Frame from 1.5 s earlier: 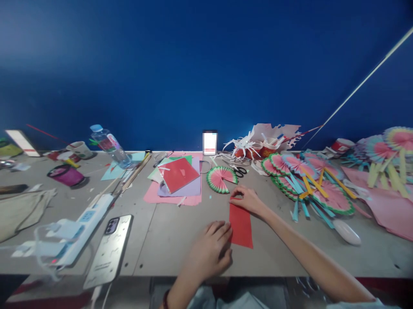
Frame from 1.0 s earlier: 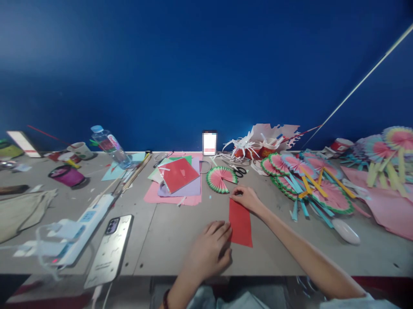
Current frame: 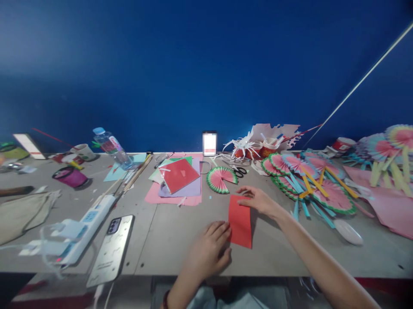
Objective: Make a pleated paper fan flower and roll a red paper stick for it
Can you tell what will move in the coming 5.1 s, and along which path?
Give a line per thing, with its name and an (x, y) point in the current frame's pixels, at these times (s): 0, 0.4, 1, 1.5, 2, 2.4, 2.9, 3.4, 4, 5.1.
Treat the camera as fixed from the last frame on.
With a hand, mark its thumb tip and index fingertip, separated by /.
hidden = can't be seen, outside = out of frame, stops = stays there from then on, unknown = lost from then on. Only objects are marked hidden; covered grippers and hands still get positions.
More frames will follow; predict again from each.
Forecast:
red paper sheet: (240, 221) (236, 218) (221, 215) (225, 215) (228, 221) (228, 223) (228, 224) (228, 223) (228, 224) (228, 215)
left hand: (226, 250)/(235, 231) (213, 207)/(216, 206) (220, 197)/(226, 194) (213, 202)/(216, 189) (217, 207)/(223, 201) (219, 209)/(224, 199) (216, 209)/(222, 200) (218, 210)/(222, 199) (219, 210)/(222, 201) (223, 211)/(221, 196)
right hand: (237, 201)/(236, 194) (237, 195)/(237, 186) (229, 190)/(228, 189) (235, 194)/(228, 190) (238, 198)/(227, 197) (234, 206)/(223, 199) (233, 209)/(225, 200) (232, 211)/(223, 199) (231, 213)/(224, 199) (230, 210)/(228, 196)

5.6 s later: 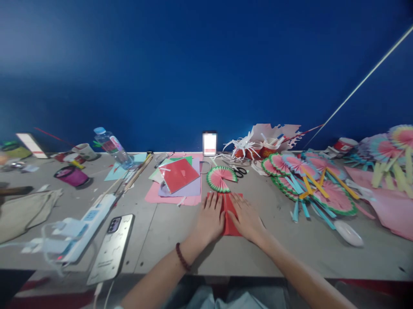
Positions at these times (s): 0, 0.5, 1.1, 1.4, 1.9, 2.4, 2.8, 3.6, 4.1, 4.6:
red paper sheet: (228, 215) (227, 210) (238, 207) (238, 206) (242, 205) (249, 196) (254, 198) (227, 192) (225, 191) (216, 217)
red paper half sheet: hidden hidden (218, 209) (220, 213) (237, 259) (203, 192) (186, 173) stops
left hand: (223, 210)/(221, 196) (223, 210)/(221, 195) (223, 210)/(221, 195) (228, 215)/(223, 201) (239, 292)/(241, 244) (199, 188)/(200, 189) (184, 174)/(179, 165) (214, 185)/(212, 186) (209, 185)/(206, 184) (226, 200)/(229, 215)
right hand: (229, 210)/(228, 197) (229, 209)/(227, 195) (236, 207)/(231, 194) (234, 204)/(232, 192) (240, 195)/(240, 189) (252, 186)/(249, 187) (261, 183)/(241, 191) (238, 181)/(227, 185) (239, 191)/(234, 188) (232, 207)/(225, 206)

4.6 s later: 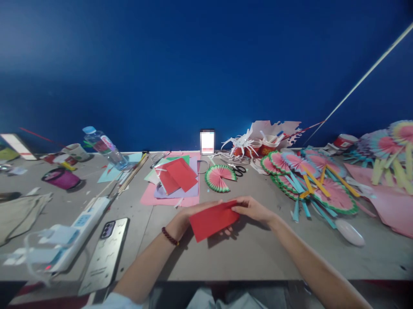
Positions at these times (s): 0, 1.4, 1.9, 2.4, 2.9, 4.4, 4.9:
left hand: (225, 201)/(228, 216) (228, 201)/(227, 198) (227, 199)/(226, 199) (226, 201)/(227, 200) (227, 202)/(228, 202) (229, 204)/(229, 204) (230, 203)/(227, 205)
right hand: (231, 209)/(224, 207) (228, 199)/(228, 199) (228, 201)/(227, 197) (228, 201)/(226, 196) (229, 201)/(226, 197) (230, 202)/(228, 202) (228, 200)/(230, 204)

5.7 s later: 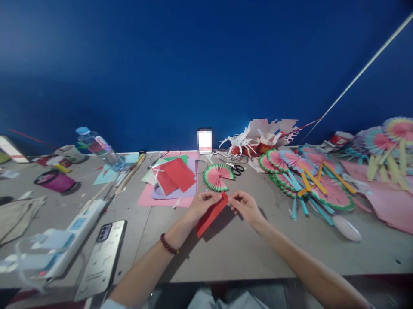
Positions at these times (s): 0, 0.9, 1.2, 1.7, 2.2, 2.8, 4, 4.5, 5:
red paper sheet: (212, 215) (214, 223) (214, 222) (215, 218) (218, 215) (217, 215) (219, 215) (223, 210) (223, 211)
left hand: (223, 196)/(221, 200) (230, 204)/(223, 212) (229, 203)/(224, 211) (230, 205)/(227, 210) (229, 205)/(226, 213) (229, 205)/(225, 214) unknown

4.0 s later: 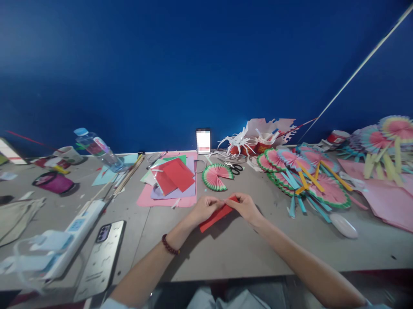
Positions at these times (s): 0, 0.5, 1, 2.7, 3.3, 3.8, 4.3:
red paper sheet: (218, 215) (222, 210) (222, 210) (231, 202) (232, 199) (236, 197) (232, 200)

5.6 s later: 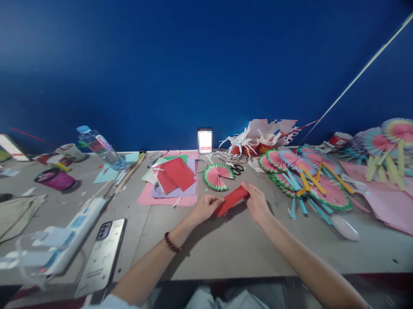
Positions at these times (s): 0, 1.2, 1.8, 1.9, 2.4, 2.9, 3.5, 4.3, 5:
red paper sheet: (232, 200) (234, 197) (230, 192) (230, 191) (225, 189) (223, 188) (226, 195) (215, 215) (219, 215)
left hand: (227, 197)/(227, 209) (225, 199)/(223, 203) (216, 189)/(215, 187) (218, 191)/(216, 186) (214, 188)/(210, 188) (210, 187)/(211, 182) (204, 187)/(210, 190) (226, 208)/(227, 202) (227, 199)/(225, 199)
right hand: (242, 183)/(243, 188) (245, 181)/(246, 186) (244, 181)/(245, 187) (244, 181)/(247, 187) (235, 188)/(237, 187) (237, 188)/(234, 184) (246, 192)/(242, 192) (232, 202)/(224, 199) (226, 195)/(227, 196)

